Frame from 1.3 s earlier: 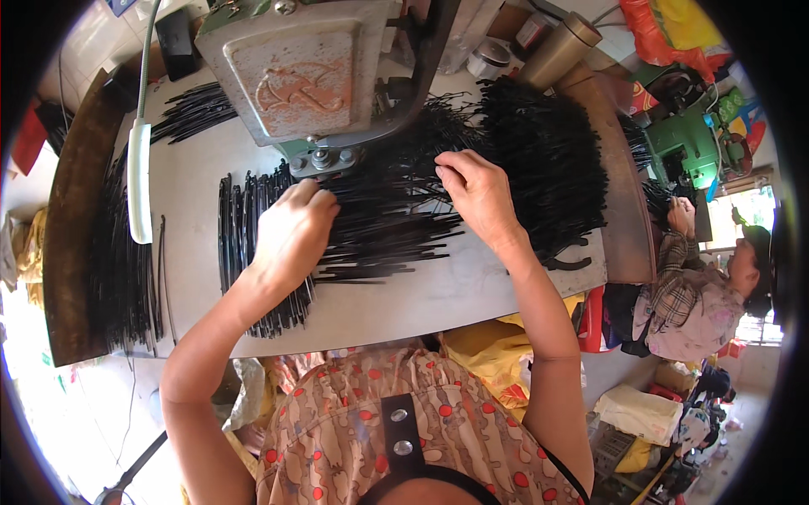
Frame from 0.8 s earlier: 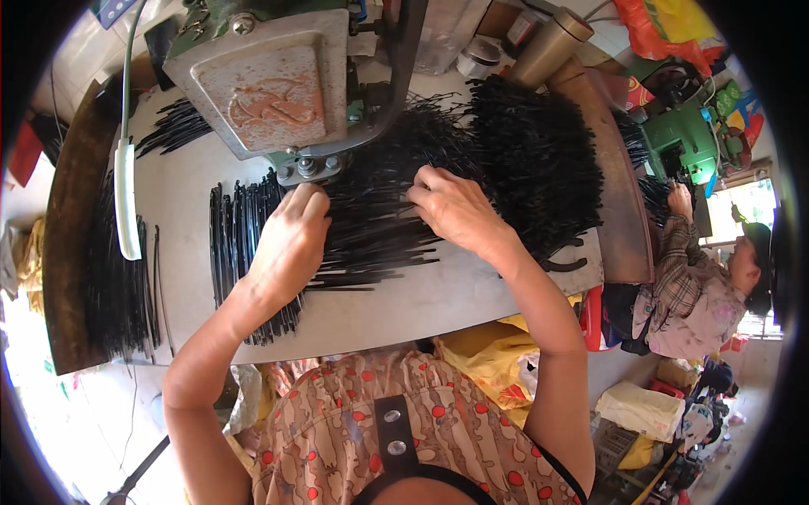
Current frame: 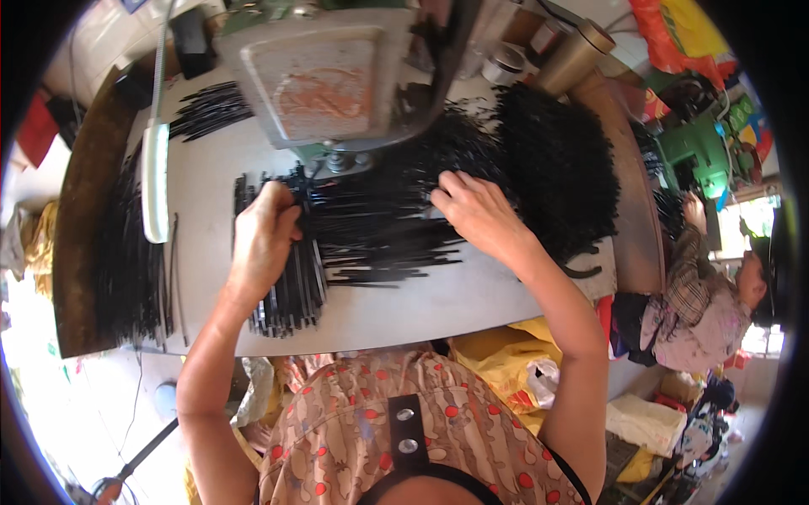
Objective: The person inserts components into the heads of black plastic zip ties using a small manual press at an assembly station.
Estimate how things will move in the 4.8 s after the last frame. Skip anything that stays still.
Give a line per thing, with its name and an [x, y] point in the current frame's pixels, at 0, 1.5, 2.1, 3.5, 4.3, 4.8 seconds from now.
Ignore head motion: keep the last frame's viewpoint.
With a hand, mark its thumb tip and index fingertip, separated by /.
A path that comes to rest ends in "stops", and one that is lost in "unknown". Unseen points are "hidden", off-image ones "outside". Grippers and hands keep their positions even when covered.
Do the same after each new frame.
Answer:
short black plastic strip: hidden [322, 171] [326, 168] [401, 211] [376, 201] [373, 195]
left hand: [292, 209]/[291, 203] [310, 188]/[314, 176] [313, 187]/[316, 177] [253, 203]/[246, 209] [305, 194]/[308, 170] [312, 193]/[314, 170]
right hand: [452, 207]/[449, 202] [382, 145]/[377, 144] [384, 144]/[377, 145] [391, 196]/[389, 206] [359, 171]/[365, 188] [358, 171]/[364, 187]

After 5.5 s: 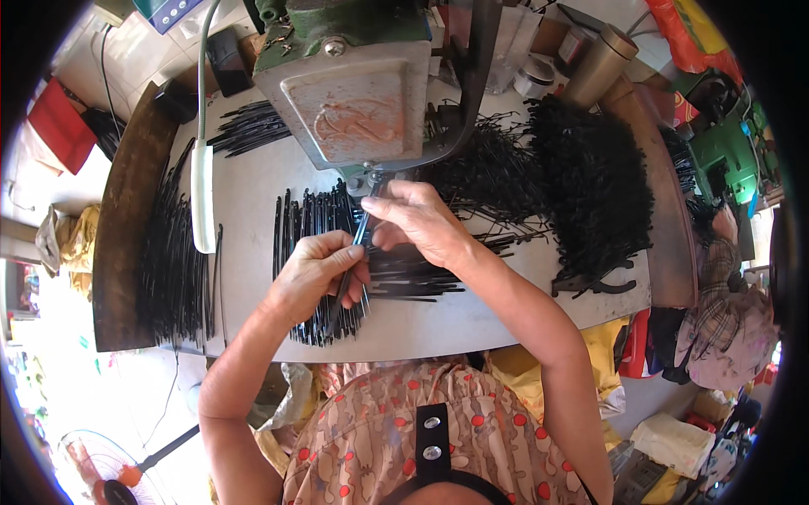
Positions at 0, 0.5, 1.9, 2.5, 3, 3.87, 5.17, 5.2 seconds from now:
short black plastic strip: [377, 192] [403, 203] [398, 172] [395, 217] [392, 255] hidden hidden hidden
long black plastic strip: [354, 250] [371, 242] [328, 188] [341, 181] [370, 219] [340, 233] [339, 241] [339, 241]
thin black rod: hidden hidden hidden hidden hidden [452, 257] [432, 266] [429, 267]
left hand: [357, 245]/[359, 259] [371, 244]/[364, 245] [346, 174]/[359, 184] [339, 176]/[348, 181] [344, 194]/[348, 193] [358, 219]/[360, 199] [359, 215]/[356, 225] [361, 214]/[357, 225]
right hand: [372, 198]/[371, 209] [404, 191]/[395, 195] [433, 154]/[417, 158] [480, 177]/[476, 176] [577, 199]/[575, 193] [388, 180]/[388, 189] [391, 195]/[390, 205] [390, 194]/[389, 203]

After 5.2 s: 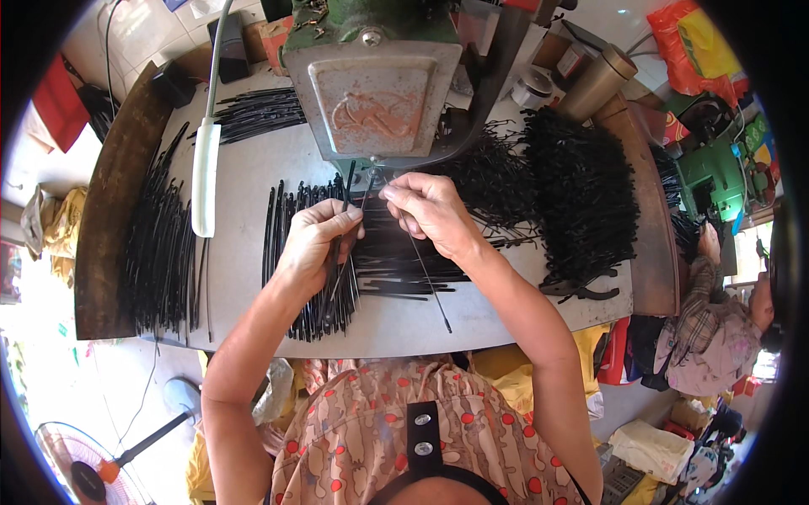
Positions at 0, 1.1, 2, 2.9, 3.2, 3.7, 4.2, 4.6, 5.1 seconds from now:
long black plastic strip: [338, 234] [351, 238] [346, 238] [343, 238] [338, 238] [207, 264] stops
thin black rod: [422, 265] [394, 262] [381, 261] [391, 260] [380, 260] hidden hidden hidden hidden
left hand: [358, 208]/[353, 219] [367, 199]/[363, 207] [364, 196]/[355, 200] [365, 196]/[355, 196] [361, 196]/[350, 195] [303, 229]/[305, 215] [390, 230]/[391, 223] [356, 214]/[355, 211] [352, 210]/[353, 217]

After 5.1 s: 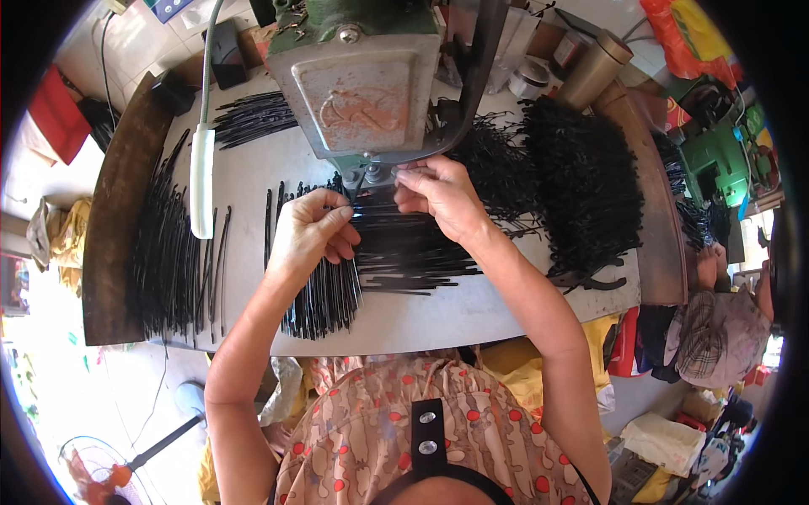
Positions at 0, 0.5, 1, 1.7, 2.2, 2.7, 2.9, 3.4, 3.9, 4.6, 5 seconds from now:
short black plastic strip: [355, 192] [358, 180] [362, 176] [363, 178] [424, 195] [419, 226] [407, 212] [410, 205] [406, 205] [366, 177] [388, 183]
long black plastic strip: hidden hidden hidden hidden hidden [276, 198] [323, 200] [350, 183] [351, 183] [342, 222] [346, 198]
left hand: [351, 208]/[352, 215] [356, 192]/[355, 179] [360, 188]/[360, 180] [361, 183]/[359, 175] [394, 207]/[398, 212] [275, 211]/[266, 213] [325, 207]/[319, 193] [348, 195]/[347, 177] [350, 195]/[349, 177] [340, 225]/[339, 243] [364, 235]/[346, 190]
right hand: [401, 173]/[396, 172] [413, 157]/[410, 156] [410, 155]/[406, 153] [412, 156]/[405, 153] [422, 182]/[419, 183] [405, 190]/[409, 210] [389, 179]/[398, 200] [391, 172]/[397, 190] [386, 172]/[390, 190] [371, 180]/[374, 195] [407, 164]/[397, 167]

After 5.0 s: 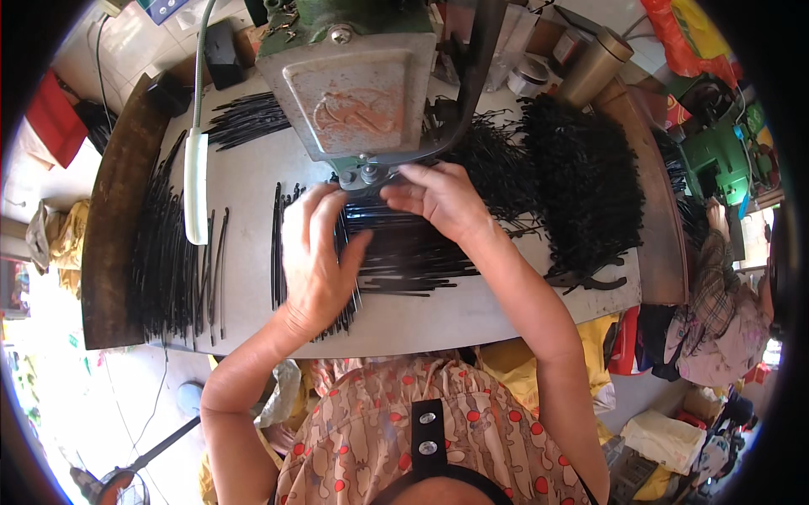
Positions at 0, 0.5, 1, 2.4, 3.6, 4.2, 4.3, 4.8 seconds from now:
short black plastic strip: [386, 184] [398, 166] [395, 165] hidden hidden hidden hidden hidden
long black plastic strip: [344, 199] [321, 180] [322, 178] [322, 176] [337, 219] [342, 219] stops
left hand: [362, 237]/[343, 193] [340, 163]/[347, 174] [344, 160]/[352, 170] [332, 167]/[334, 176] [359, 202]/[355, 189] stops
right hand: [405, 165]/[395, 168] [422, 156]/[410, 159] [421, 149]/[410, 151] [481, 190]/[479, 181] [383, 174]/[383, 186] stops

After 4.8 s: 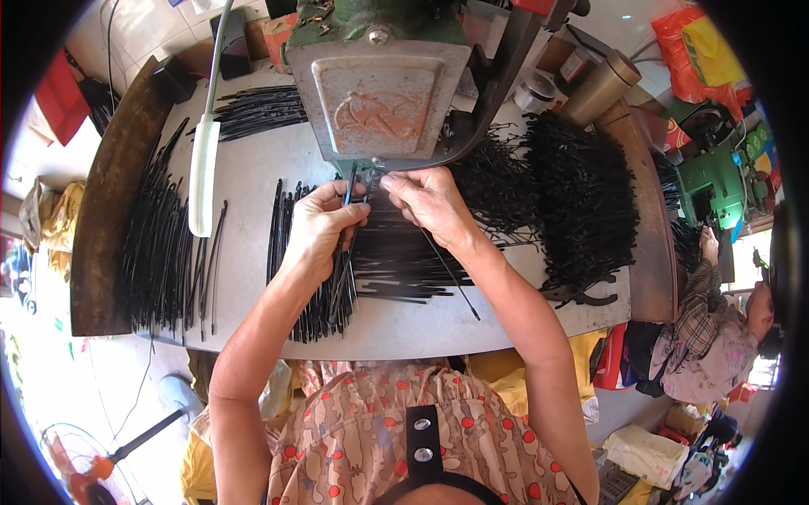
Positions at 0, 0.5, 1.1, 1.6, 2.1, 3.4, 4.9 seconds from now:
long black plastic strip: [345, 223] [340, 232] [348, 236] [346, 238] [253, 246] [263, 231] [263, 231]
thin black rod: [441, 260] [419, 267] [397, 264] [374, 263] hidden hidden hidden
left hand: [369, 206]/[364, 192] [366, 203]/[363, 212] [369, 195]/[370, 202] [368, 195]/[367, 202] [268, 209]/[259, 194] [435, 216]/[431, 215] [340, 204]/[343, 194]
right hand: [385, 180]/[384, 189] [387, 189]/[385, 200] [380, 181]/[378, 196] [404, 183]/[400, 194] [468, 205]/[465, 204] [498, 237]/[485, 230] [410, 170]/[404, 168]

